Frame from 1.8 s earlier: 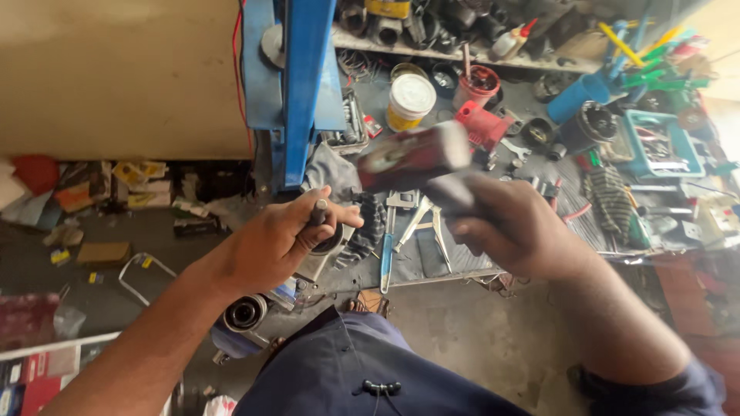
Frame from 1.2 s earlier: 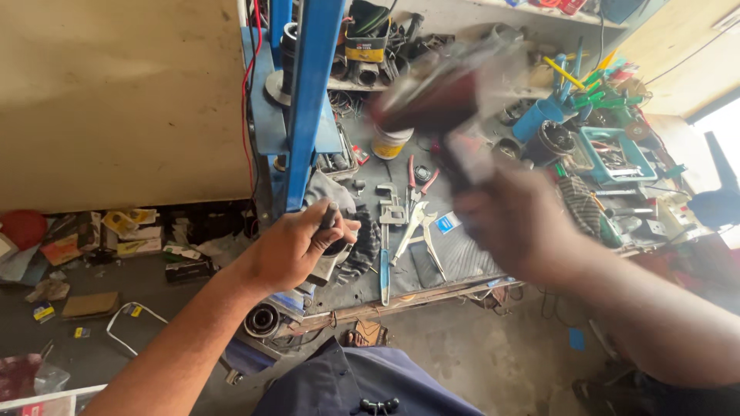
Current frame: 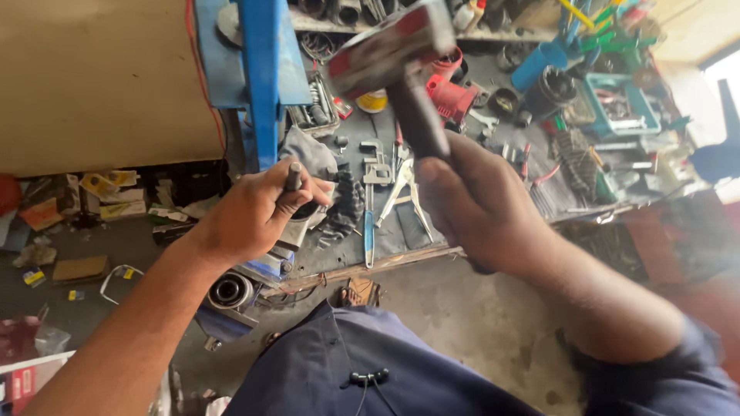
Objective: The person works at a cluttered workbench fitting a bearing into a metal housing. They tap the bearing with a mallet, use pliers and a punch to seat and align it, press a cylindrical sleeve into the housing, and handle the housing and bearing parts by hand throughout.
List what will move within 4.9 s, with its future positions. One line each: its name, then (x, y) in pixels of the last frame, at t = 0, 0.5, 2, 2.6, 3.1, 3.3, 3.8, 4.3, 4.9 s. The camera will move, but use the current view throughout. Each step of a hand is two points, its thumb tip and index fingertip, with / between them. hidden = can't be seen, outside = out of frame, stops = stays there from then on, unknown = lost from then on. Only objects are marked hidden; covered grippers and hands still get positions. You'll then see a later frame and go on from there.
red-headed hammer: (414, 110) (455, 205) (478, 190) stops
steel punch: (293, 179) (273, 181) hidden hidden hidden hidden hidden hidden hidden
cast metal housing: (301, 220) (301, 220) (301, 220) (317, 185) (415, 222) (444, 240) (518, 230) (569, 221) (575, 185)
bent metal bracket: (512, 154) (512, 154) (512, 154) (512, 154) (512, 154) (512, 154) (512, 154) (512, 154) (536, 140)
left hand: (305, 194)/(296, 197) (315, 184)/(319, 180) (337, 193)/(325, 187) (334, 184)/(317, 172) (349, 197)/(338, 195) (367, 203)/(359, 199) (484, 195)/(483, 187) (542, 155)/(543, 150) (555, 140)/(572, 105)
right hand: (436, 179)/(433, 188) (458, 205)/(454, 205) (349, 233)/(342, 170) (333, 207)/(292, 141) (437, 204)/(388, 201) (468, 241)/(423, 228) (552, 235)/(510, 212) (596, 219)/(554, 209) (600, 186)/(573, 169)

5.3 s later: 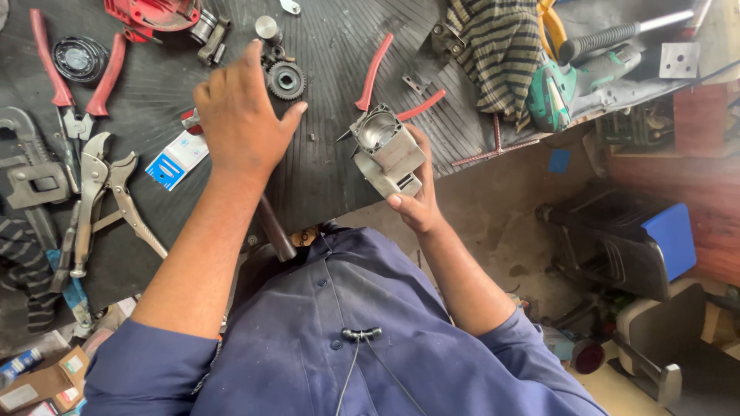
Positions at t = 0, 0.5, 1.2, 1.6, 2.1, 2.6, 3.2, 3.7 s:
cast metal housing: (387, 154) (388, 149) (399, 146) (399, 145) (397, 141) (395, 141) (393, 148) (389, 147)
dark round gear: (286, 80) (288, 82) (178, 150) hidden hidden hidden hidden (170, 150)
clear packet with blue label: (183, 154) (183, 154) (183, 154) (183, 154) (183, 154) (234, 98) (154, 120) (154, 327)
left hand: (321, 89)/outside (310, 71)/outside (199, 146)/(117, 105) (208, 148)/(177, 118) (190, 120)/(166, 106) (207, 127)/(167, 103) (126, 110)/(84, 98) (139, 300)/(127, 295)
right hand: (387, 194)/(393, 111) (378, 186)/(388, 104) (397, 186)/(403, 112) (396, 183)/(404, 106) (394, 182)/(403, 101) (390, 173)/(394, 90) (391, 175)/(355, 123) (394, 179)/(358, 131)

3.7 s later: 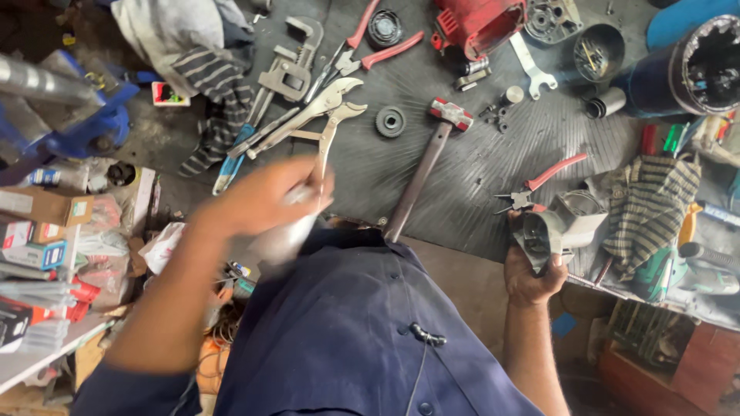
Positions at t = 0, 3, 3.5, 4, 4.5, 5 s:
cast metal housing: (557, 228) (573, 234) (544, 229) (559, 233) (466, 224) (179, 221)
dark striped cloth: (217, 102) hidden hidden (239, 50) stops
right hand: (567, 253)/(550, 202) (587, 260)/(557, 207) (535, 258)/(564, 202) (585, 269)/(554, 211) (524, 240)/(430, 189) (251, 161)/(197, 174)

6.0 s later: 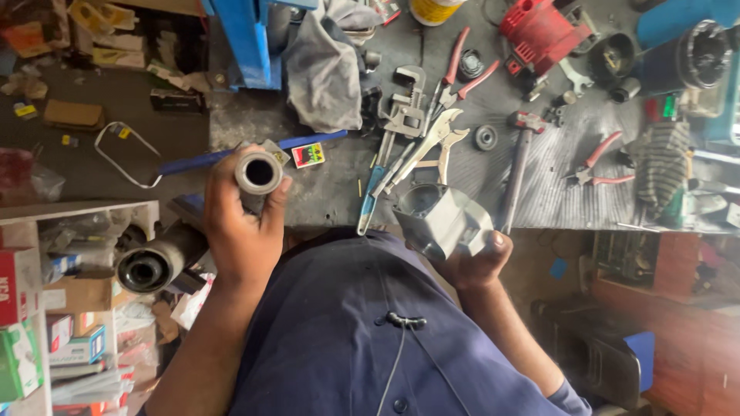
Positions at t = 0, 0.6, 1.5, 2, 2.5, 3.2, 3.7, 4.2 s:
cast metal housing: (442, 222) (458, 216) (462, 192) (439, 248) (408, 279) (274, 261) (229, 202) (218, 207)
cylindrical steel sleeve: (258, 177) (245, 206) (421, 236) (370, 244) hidden hidden hidden hidden
left hand: (295, 175)/(258, 152) (290, 192)/(235, 172) (424, 260)/(425, 214) (397, 268)/(388, 227) (403, 278)/(396, 259) (315, 228)/(298, 216) (302, 161)/(293, 145) (272, 177)/(263, 161)
right hand: (499, 233)/(441, 193) (514, 221)/(447, 184) (516, 201)/(446, 182) (476, 306)/(479, 198) (457, 335)/(452, 220) (346, 296)/(309, 226) (302, 228)/(284, 171) (373, 224)/(361, 199)

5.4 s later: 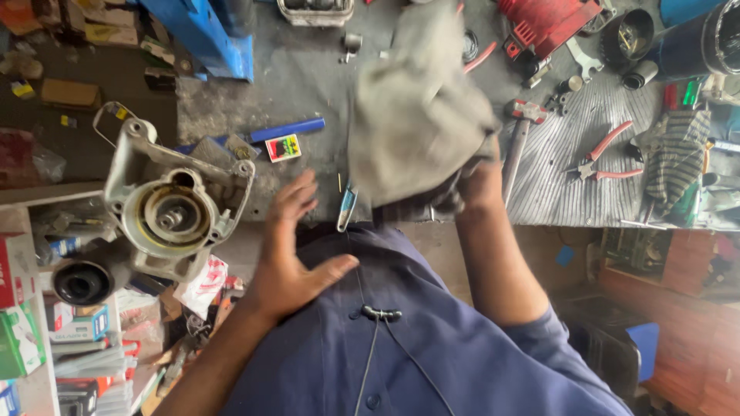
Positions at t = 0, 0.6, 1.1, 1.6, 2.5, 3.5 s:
grey rag: (416, 116) (439, 183) (482, 181) (501, 143) (300, 57) hidden
dark striped cloth: (434, 202) (434, 236) (516, 224) (567, 187) (365, 90) (467, 135)
left hand: (353, 257)/(311, 183) (457, 188)/(461, 171) (528, 231)/(525, 198) (521, 208)/(507, 169) (377, 86)/(357, 48) (537, 201)/(554, 185)
right hand: (478, 108)/(454, 84) (445, 257)/(500, 184) (526, 163)/(513, 160) (575, 96)/(542, 81) (500, 244)/(483, 256) (495, 307)/(483, 312)

